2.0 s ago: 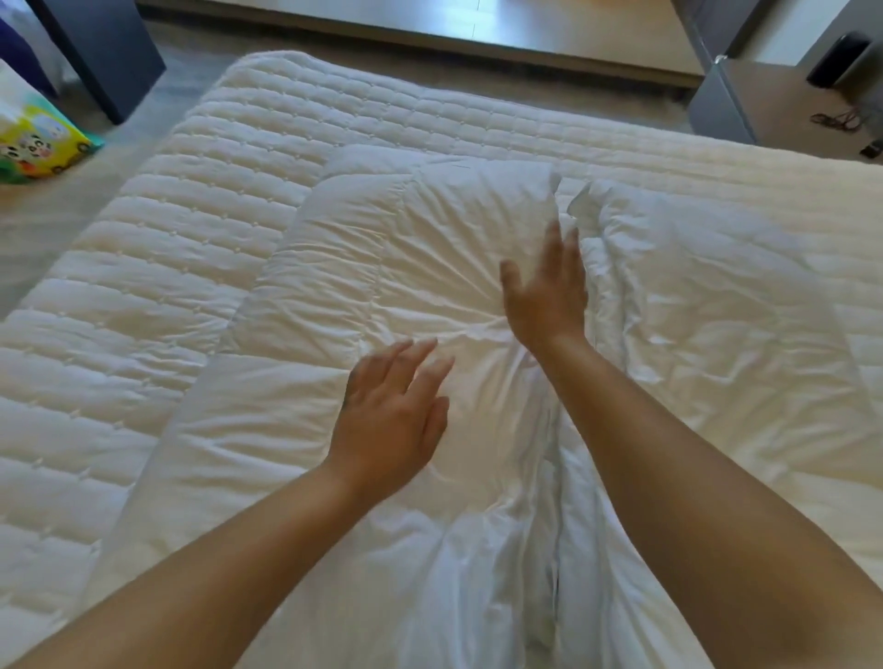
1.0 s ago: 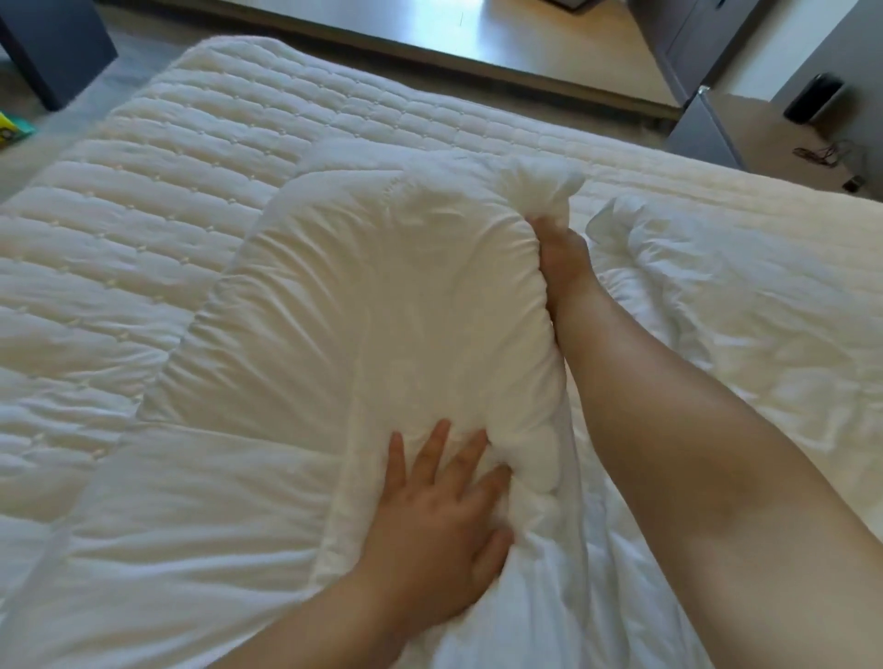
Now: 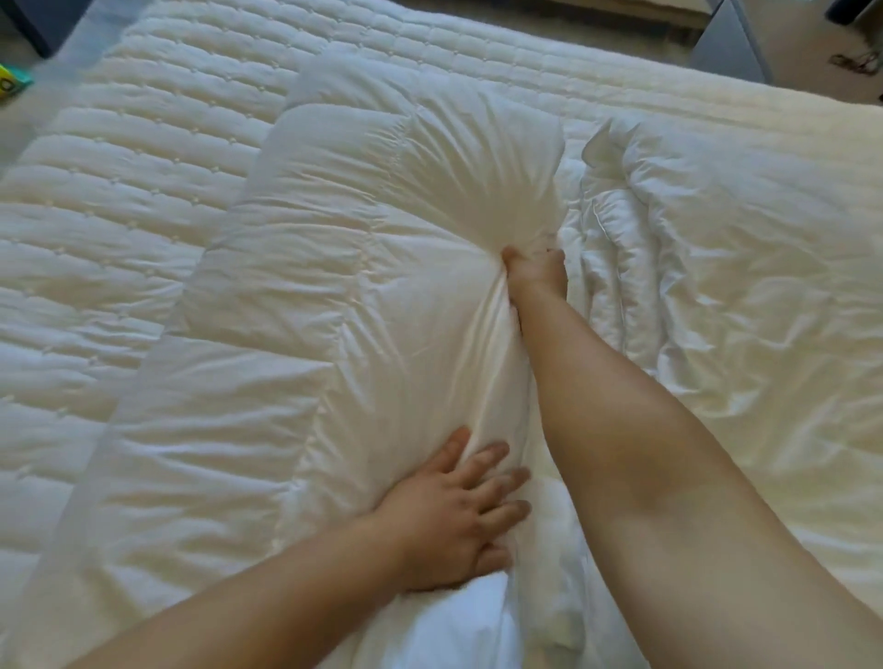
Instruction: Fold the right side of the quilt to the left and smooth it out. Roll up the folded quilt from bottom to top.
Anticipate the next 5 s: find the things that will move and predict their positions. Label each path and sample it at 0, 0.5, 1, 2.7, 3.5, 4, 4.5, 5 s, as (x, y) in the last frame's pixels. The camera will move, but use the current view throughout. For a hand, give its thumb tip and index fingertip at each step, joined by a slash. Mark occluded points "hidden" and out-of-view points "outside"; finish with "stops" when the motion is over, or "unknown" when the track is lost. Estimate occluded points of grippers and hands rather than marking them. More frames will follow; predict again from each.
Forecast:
white quilt: (497, 379) (491, 380) (535, 399) hidden (181, 249) (191, 293) (296, 231) (333, 256)
left hand: (491, 553)/(491, 513) (319, 468)/(307, 417) (381, 621)/(378, 536) unknown
right hand: (504, 250)/(535, 254) (399, 342)/(422, 292) (445, 646)/(459, 560) unknown

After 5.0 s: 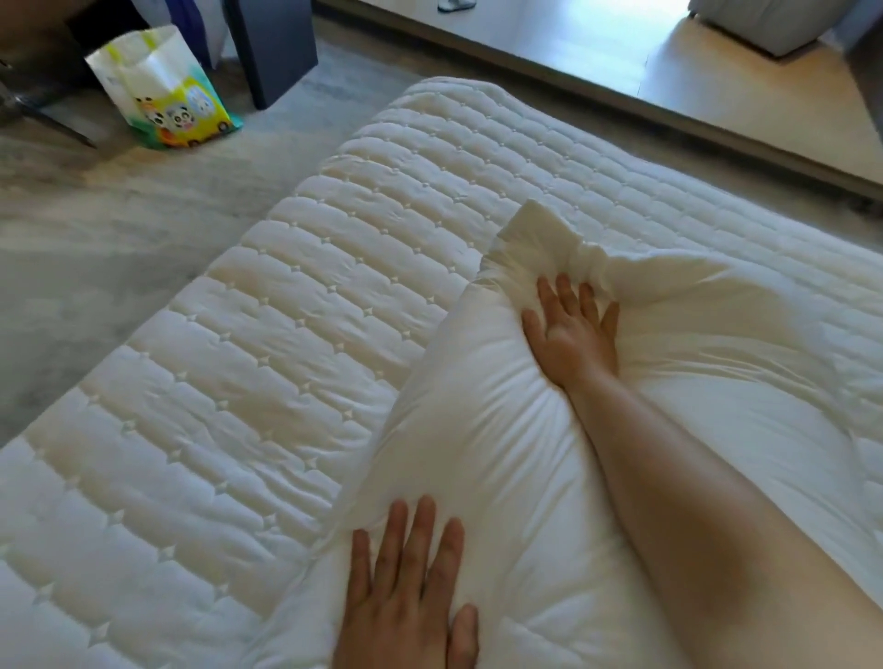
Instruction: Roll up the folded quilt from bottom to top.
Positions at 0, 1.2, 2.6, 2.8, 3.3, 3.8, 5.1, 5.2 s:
white quilt: (579, 483) (595, 494) (604, 545) (586, 574) outside outside (607, 490) (631, 500)
left hand: (465, 607)/(449, 520) (470, 597)/(454, 508) (471, 575)/(448, 498) (482, 587)/(453, 486) outside/(396, 575) outside/(322, 546) (561, 429)/(546, 365) (578, 405)/(552, 354)
right hand: (526, 312)/(540, 282) (622, 368)/(658, 336) (654, 412)/(685, 347) (616, 429)/(648, 376) outside/(596, 580) outside (628, 526)/(665, 468) (714, 503)/(738, 447)

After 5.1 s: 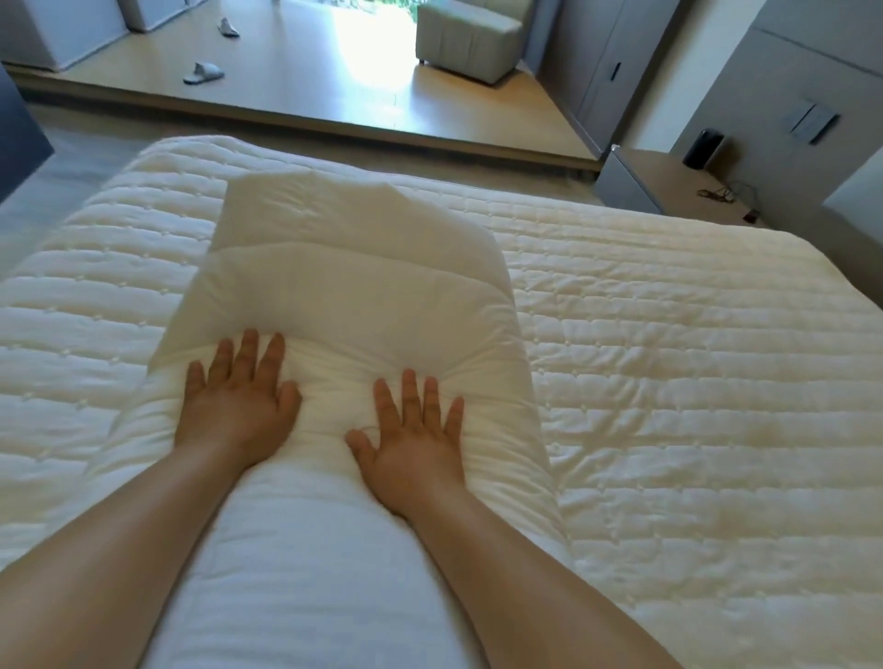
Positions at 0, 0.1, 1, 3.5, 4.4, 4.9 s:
white quilt: (345, 414) (344, 406) (357, 383) outside outside outside
left hand: (291, 381)/(274, 339) (282, 354)/(263, 325) (328, 289)/(324, 266) outside/(792, 532) outside (870, 416)/(849, 374)
right hand: (353, 429)/(381, 379) (372, 376)/(401, 338) (391, 311)/(419, 282) outside outside (873, 622)/(871, 580)

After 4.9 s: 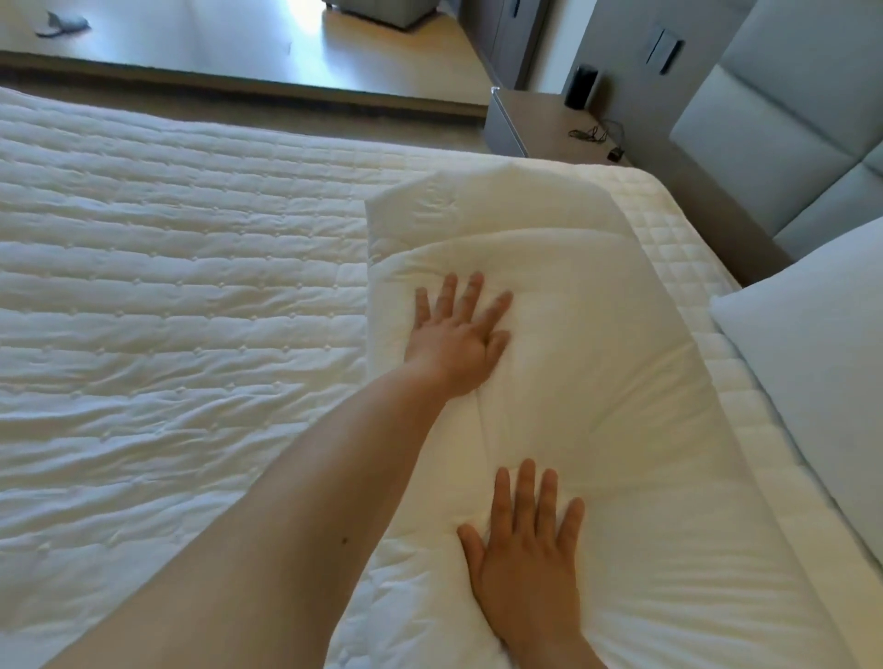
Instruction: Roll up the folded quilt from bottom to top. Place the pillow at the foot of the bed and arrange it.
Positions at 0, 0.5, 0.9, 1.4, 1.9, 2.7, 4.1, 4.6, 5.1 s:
white quilt: (566, 428) (536, 389) (547, 392) (534, 386) (513, 379) (614, 413) stops
white pillow: (821, 366) (821, 366) (821, 366) (821, 366) (821, 366) outside outside (119, 537) (130, 505)
left hand: (503, 328)/(503, 290) (492, 330)/(477, 298) (503, 326)/(484, 296) (494, 378)/(463, 343) (473, 373)/(453, 341) (783, 485)/(759, 494) unknown
right hand: (471, 518)/(508, 482) (458, 481)/(492, 454) (463, 503)/(491, 469) (609, 386)/(607, 353) (696, 369)/(675, 351) outside unknown

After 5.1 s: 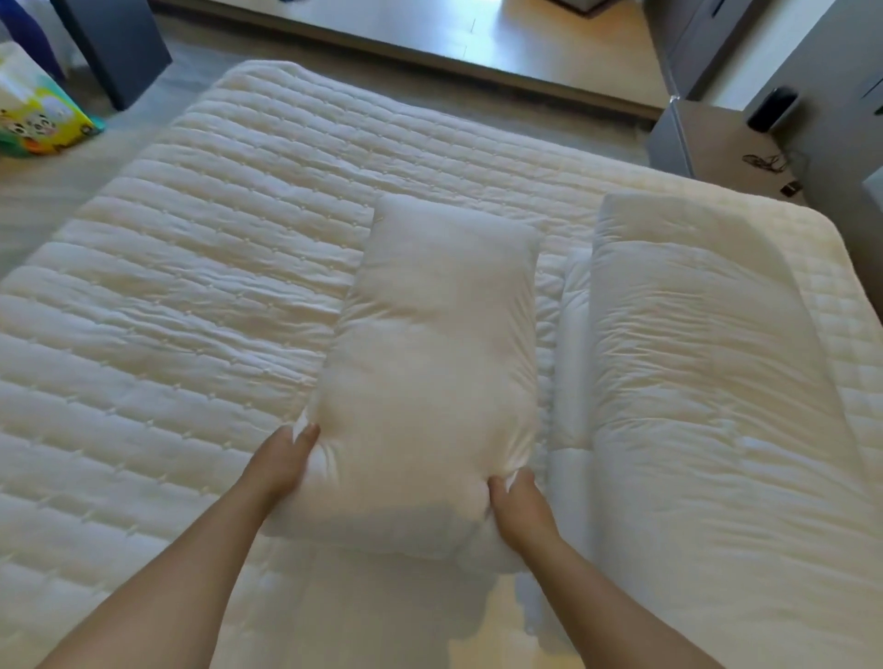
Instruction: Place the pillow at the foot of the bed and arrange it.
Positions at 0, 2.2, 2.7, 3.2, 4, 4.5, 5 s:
white quilt: (717, 421) (685, 416) (871, 482) outside outside outside outside
white pillow: (421, 379) (731, 371) stops
right hand: (497, 478)/(512, 485) (844, 435)/(795, 445) unknown

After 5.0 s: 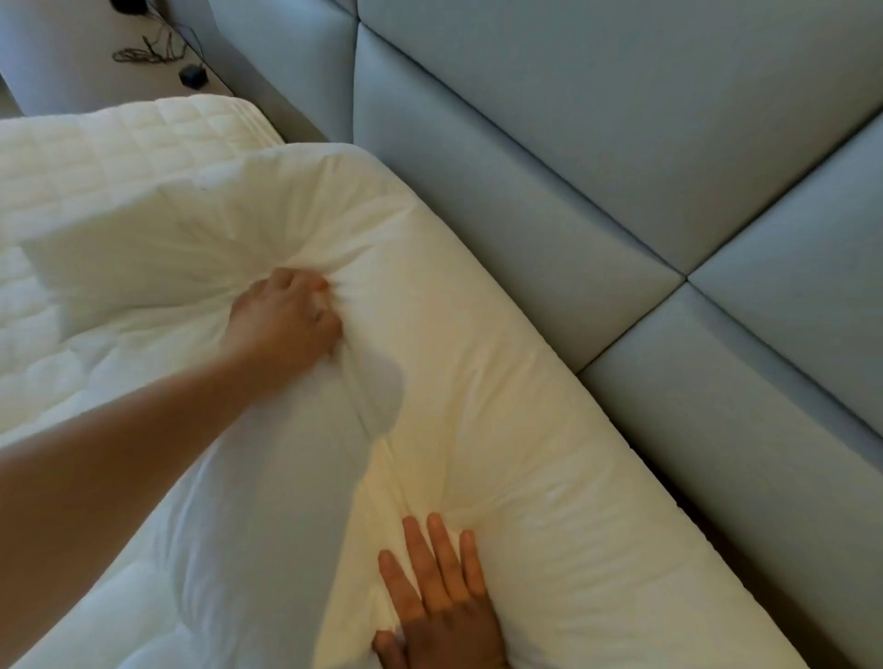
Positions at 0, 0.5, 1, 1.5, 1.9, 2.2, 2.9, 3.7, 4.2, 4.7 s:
white quilt: (386, 414) (418, 446) (479, 660) outside hidden hidden hidden hidden hidden hidden
left hand: (331, 308)/(321, 272) (364, 286)/(353, 250) (378, 425)/(345, 362) (268, 511)/(250, 422) outside unknown
right hand: (376, 610)/(382, 542) (384, 615)/(383, 550) outside outside outside outside unknown

